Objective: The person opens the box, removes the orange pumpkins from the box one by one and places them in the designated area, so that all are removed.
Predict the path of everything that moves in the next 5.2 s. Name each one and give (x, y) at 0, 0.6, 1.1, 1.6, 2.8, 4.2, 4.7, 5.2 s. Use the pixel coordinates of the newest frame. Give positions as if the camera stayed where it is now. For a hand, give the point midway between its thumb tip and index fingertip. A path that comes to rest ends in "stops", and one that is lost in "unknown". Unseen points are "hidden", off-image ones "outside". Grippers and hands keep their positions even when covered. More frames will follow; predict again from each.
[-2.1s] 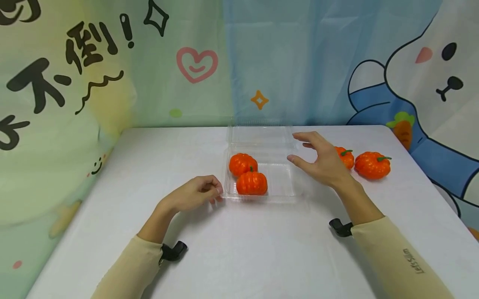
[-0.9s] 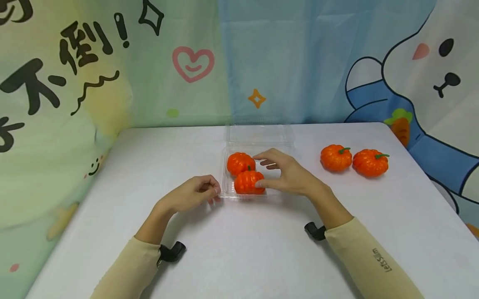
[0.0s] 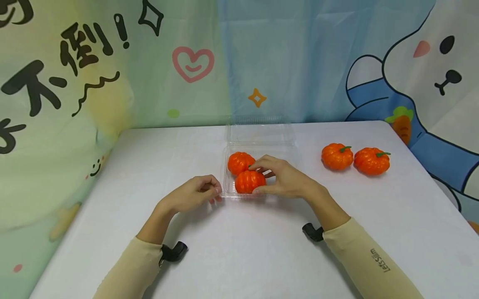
orange toy pumpkin: (250, 182) (251, 182) (254, 179) (260, 171) (290, 163) (337, 168) (346, 179) (348, 181)
right hand: (257, 181) (258, 181) (261, 178) (267, 171) (298, 160) (340, 170) (347, 179) (350, 182)

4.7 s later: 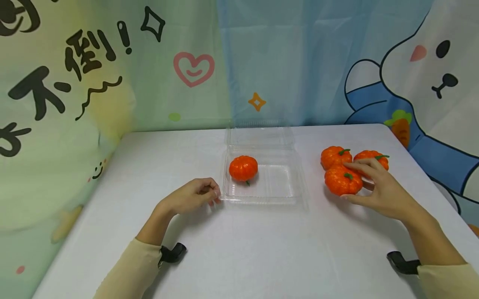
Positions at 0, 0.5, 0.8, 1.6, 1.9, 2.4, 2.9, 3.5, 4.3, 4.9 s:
right hand: (346, 181) (349, 184) (349, 186) (350, 186) (348, 182) (333, 169) (308, 161) (284, 158) (260, 160) (252, 165)

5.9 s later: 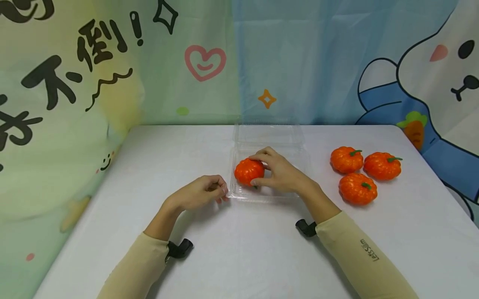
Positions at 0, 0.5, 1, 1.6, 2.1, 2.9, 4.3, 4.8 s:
orange toy pumpkin: (249, 172) (249, 175) (250, 173) (258, 162) (271, 159) (296, 154) (353, 162) (375, 168)
right hand: (255, 171) (251, 174) (254, 172) (259, 157) (272, 154) (297, 154) (354, 162) (375, 168)

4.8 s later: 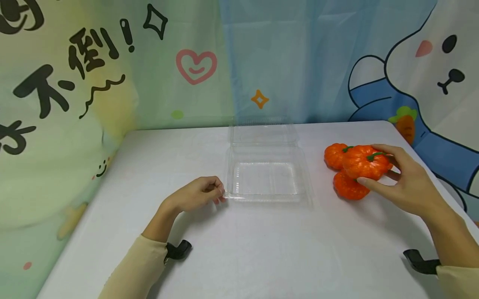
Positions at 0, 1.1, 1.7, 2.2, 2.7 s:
orange toy pumpkin: (366, 164) (400, 172) (400, 178) (401, 184) (395, 188)
right hand: (366, 163) (403, 169) (406, 175) (406, 181) (399, 187)

